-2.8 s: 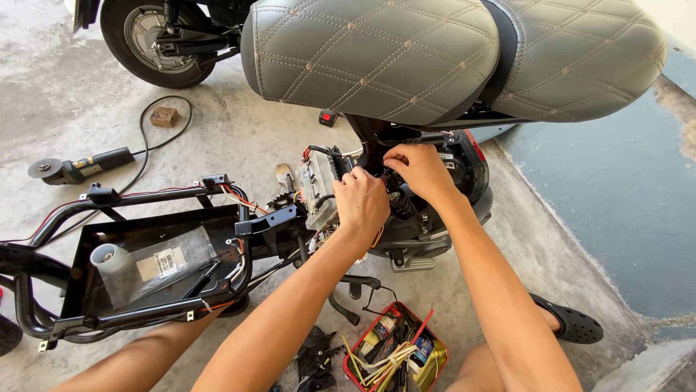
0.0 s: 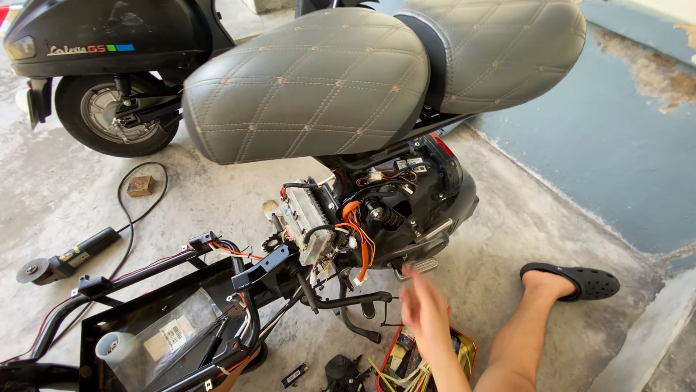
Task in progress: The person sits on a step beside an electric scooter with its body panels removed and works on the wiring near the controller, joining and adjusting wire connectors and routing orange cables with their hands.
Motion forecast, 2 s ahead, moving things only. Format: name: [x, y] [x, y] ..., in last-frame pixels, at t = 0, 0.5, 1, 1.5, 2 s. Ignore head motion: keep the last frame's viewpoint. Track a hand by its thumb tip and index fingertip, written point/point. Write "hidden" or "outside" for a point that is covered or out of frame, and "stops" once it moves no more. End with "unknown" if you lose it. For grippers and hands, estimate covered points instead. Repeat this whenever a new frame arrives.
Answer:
right hand: [418, 278]/[404, 270] [558, 275]/[546, 270] [579, 258]/[565, 249] [552, 256]/[540, 251] [546, 272]/[546, 261]

